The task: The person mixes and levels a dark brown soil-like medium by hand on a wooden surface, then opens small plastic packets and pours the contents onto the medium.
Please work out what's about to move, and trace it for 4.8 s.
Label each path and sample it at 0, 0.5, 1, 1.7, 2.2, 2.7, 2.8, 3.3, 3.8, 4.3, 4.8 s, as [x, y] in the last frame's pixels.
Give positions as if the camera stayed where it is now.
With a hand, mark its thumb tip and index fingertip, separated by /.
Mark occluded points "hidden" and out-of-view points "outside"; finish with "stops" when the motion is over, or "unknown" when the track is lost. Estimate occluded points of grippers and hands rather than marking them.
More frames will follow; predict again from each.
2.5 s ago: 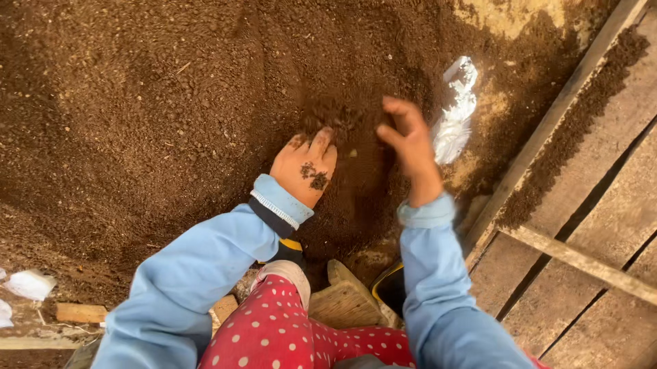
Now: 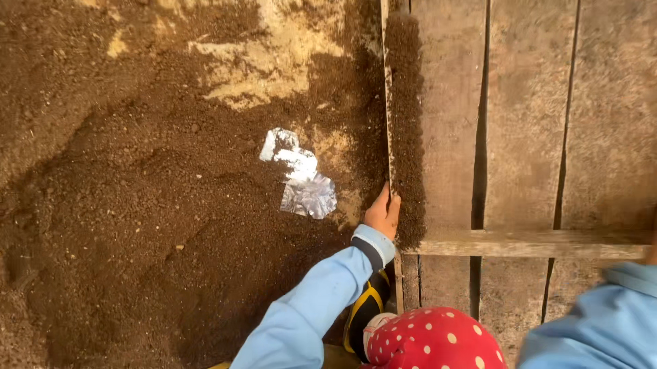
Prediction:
small clear plastic bag: hidden hidden hidden [293, 190] [225, 328] [204, 323] [195, 313] [192, 322] [200, 345] [185, 281] [162, 274]
left hand: [395, 198]/[385, 185] [398, 227]/[388, 220] [361, 266]/[349, 249] [223, 313]/[237, 293] [207, 323]/[209, 320] [178, 323]/[178, 320] [171, 324]/[173, 321] [171, 325]/[174, 322] [174, 341]/[184, 336] [173, 276]/[171, 267] [161, 291]/[167, 298]

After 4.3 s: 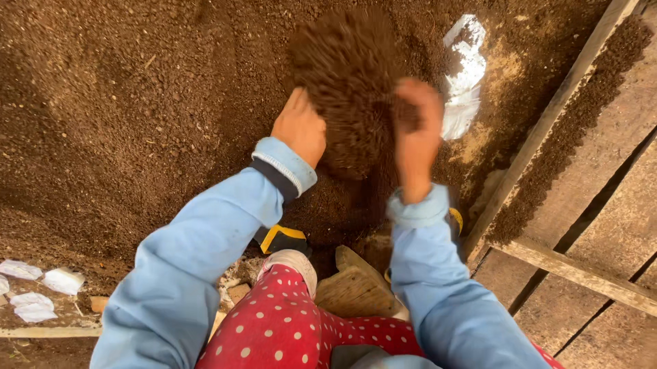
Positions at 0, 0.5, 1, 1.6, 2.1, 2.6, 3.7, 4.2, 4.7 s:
small clear plastic bag: [328, 125] [321, 103] [300, 115] [314, 130] [329, 119] [332, 119] [649, 5] hidden hidden
left hand: [320, 114]/[323, 103] [315, 119]/[311, 131] [309, 132]/[312, 108] [300, 124]/[307, 108] [291, 121]/[302, 118] [324, 125]/[327, 105] [340, 109]/[349, 108] [353, 142]/[369, 138] [383, 151]/[394, 131]
right hand: [395, 105]/[395, 94] [384, 30]/[371, 27] outside/[305, 6] [357, 119]/[358, 88] [336, 113]/[339, 95] [348, 107]/[356, 98] outside [577, 21]/outside [471, 31]/[485, 16]

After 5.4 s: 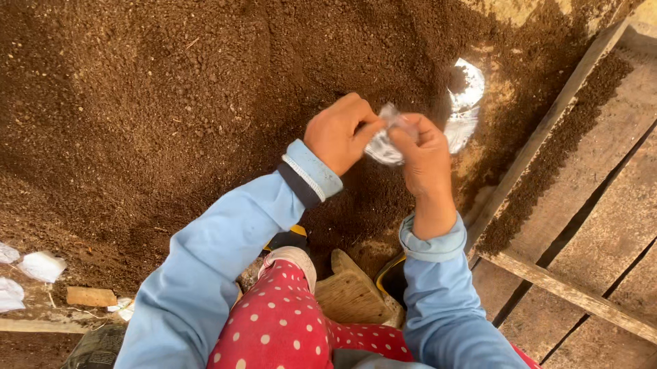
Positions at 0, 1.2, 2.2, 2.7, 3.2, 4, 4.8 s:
small clear plastic bag: [388, 138] [335, 110] [323, 104] [320, 110] [336, 122] [340, 120] [364, 123]
left hand: [382, 120]/[373, 123] [325, 133]/[327, 123] [323, 111]/[323, 100] [318, 123]/[325, 107] [303, 115]/[314, 93] [339, 145]/[334, 137] [326, 98]/[340, 91]
right hand: [393, 124]/[394, 125] [391, 128]/[396, 118] [390, 119]/[375, 103] [325, 27]/[322, 29] [345, 117]/[344, 97] [348, 140]/[358, 122] [380, 142]/[395, 101]

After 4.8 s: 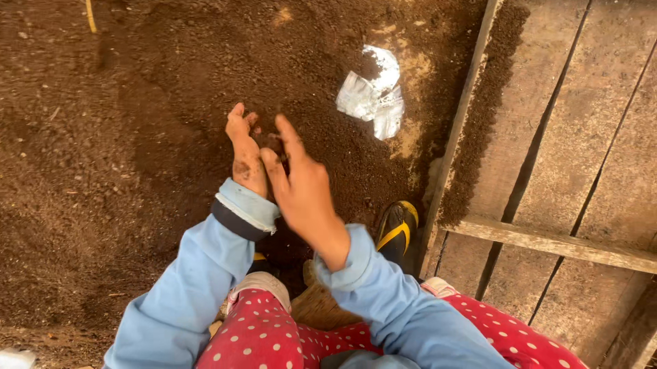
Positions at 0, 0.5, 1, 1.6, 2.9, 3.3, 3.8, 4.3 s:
small clear plastic bag: [267, 141] outside outside outside hidden hidden hidden hidden
small clear plastic bag: [356, 96] [356, 96] [356, 96] [356, 96] [354, 122] [324, 212] [293, 161] [254, 158]
left hand: [230, 124]/[244, 113] [455, 146]/[449, 114] [496, 148]/[506, 111] [488, 152]/[506, 113] [354, 182]/[352, 146] [309, 198]/[309, 203] [282, 155]/[283, 154] [248, 171]/[248, 161]
right hand: [273, 160]/[276, 116] outside outside [509, 7]/outside [354, 119]/[363, 122] [317, 244]/[324, 222] [294, 157]/[290, 145] [306, 167]/[325, 157]

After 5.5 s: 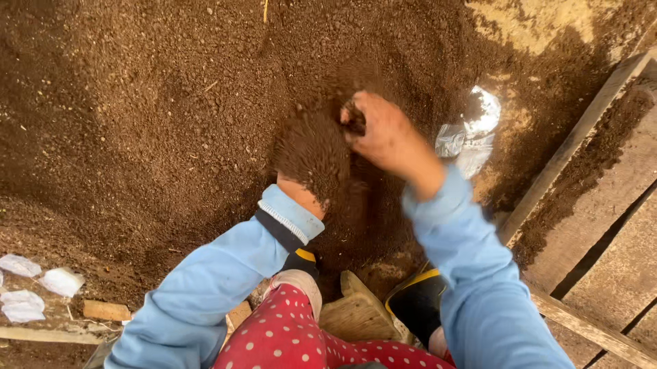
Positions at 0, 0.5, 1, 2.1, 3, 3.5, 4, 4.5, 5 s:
small clear plastic bag: [320, 144] [338, 136] [354, 149] [351, 147] [627, 83] hidden hidden hidden hidden
small clear plastic bag: [450, 140] [450, 140] [450, 140] [450, 140] [450, 140] [450, 140] [400, 194] [376, 181] [362, 176]
left hand: [341, 157]/[343, 150] [336, 168]/[336, 149] [348, 179]/[356, 152] [358, 157]/[351, 148] [356, 172]/[367, 165] [397, 205]/[410, 200] [403, 189]/[394, 192] [375, 171]/[380, 166] [357, 192]/[360, 194]
right hand: [356, 126]/[360, 118] [361, 118]/[367, 101] [397, 162]/[391, 150] [365, 159]/[367, 139] [643, 93]/[639, 75] [570, 106]/[590, 83] [411, 182]/[416, 190] [388, 171]/[385, 159] [375, 177]/[378, 161]

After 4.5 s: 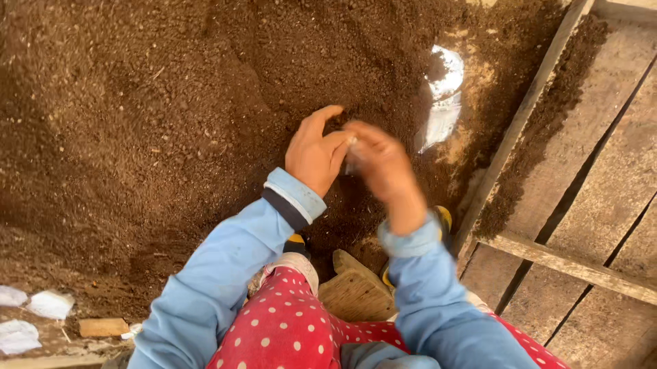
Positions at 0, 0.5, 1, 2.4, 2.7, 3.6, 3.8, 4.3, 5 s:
small clear plastic bag: [352, 154] [336, 150] [318, 136] [314, 132] [311, 128] [323, 127] [319, 124] [312, 128] [548, 49]
left hand: [344, 138]/[348, 133] [327, 158]/[330, 161] [317, 154]/[323, 144] [303, 147]/[303, 138] [300, 152]/[298, 146] [330, 162]/[321, 125] [322, 151]/[318, 128] [316, 137]/[305, 119] [421, 118]/[404, 89]
right hand: [357, 136]/[353, 126] [345, 144]/[344, 127] [389, 161]/[393, 149] [277, 21]/[265, 9] [340, 131]/[337, 118] [335, 128]/[334, 103] [348, 130]/[352, 116] [322, 134]/[323, 114] [600, 56]/[616, 19]

